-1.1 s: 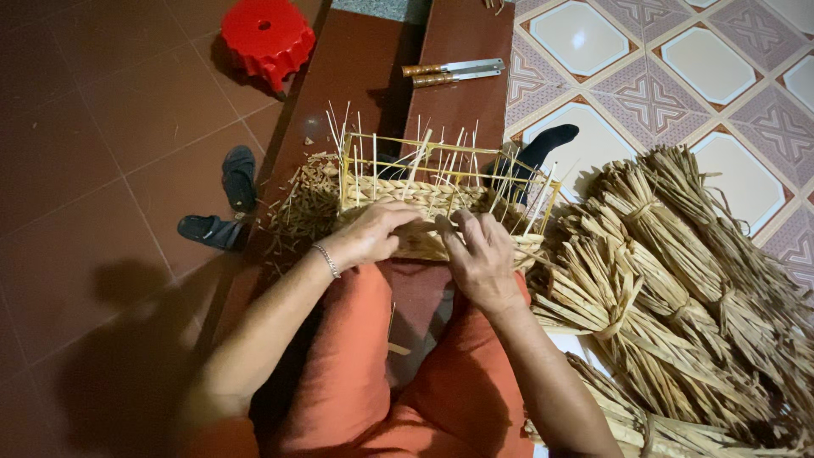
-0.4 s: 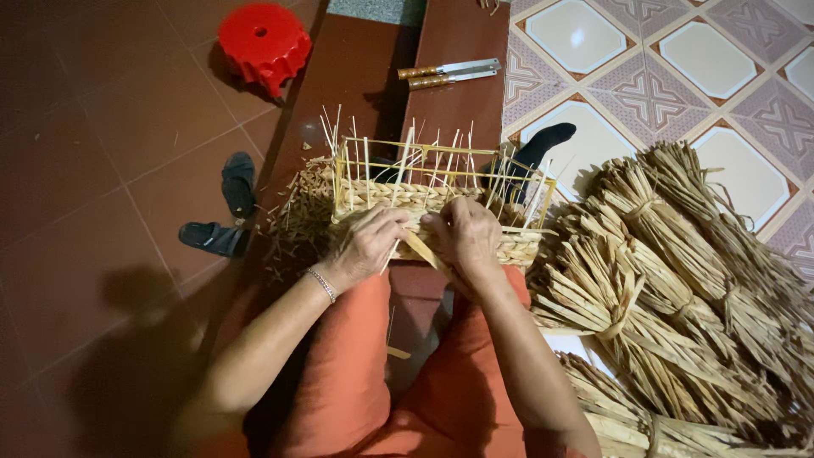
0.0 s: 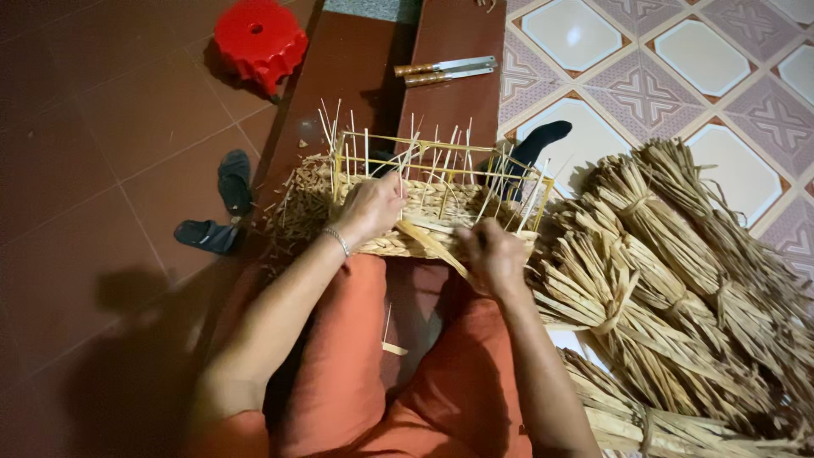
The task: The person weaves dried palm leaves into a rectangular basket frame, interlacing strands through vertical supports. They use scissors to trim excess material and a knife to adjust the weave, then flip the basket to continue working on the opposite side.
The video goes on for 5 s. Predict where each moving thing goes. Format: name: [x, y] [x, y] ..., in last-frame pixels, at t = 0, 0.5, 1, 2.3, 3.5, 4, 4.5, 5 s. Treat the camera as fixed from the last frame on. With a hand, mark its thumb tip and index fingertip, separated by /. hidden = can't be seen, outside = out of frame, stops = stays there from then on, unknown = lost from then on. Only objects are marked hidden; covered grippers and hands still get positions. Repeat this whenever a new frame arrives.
woven rectangular basket: [435, 204] [455, 198] [452, 213] [438, 223] [410, 242] [404, 239] [406, 235] [432, 228]
dried palm leaf strand: hidden hidden hidden hidden hidden hidden [597, 367] [527, 303]
left hand: [403, 199]/[402, 198] [432, 192]/[432, 192] [419, 207]/[419, 203] [376, 237]/[374, 241] [355, 255]/[350, 242] [363, 254]/[360, 241] [369, 251]/[367, 241] [384, 240]/[383, 240]
right hand: [460, 230]/[472, 234] [520, 241]/[546, 258] [545, 224]/[564, 239] [484, 228]/[497, 224] [572, 421]/[573, 419] [564, 428]/[571, 419] [585, 373]/[590, 369] [454, 277]/[461, 268]

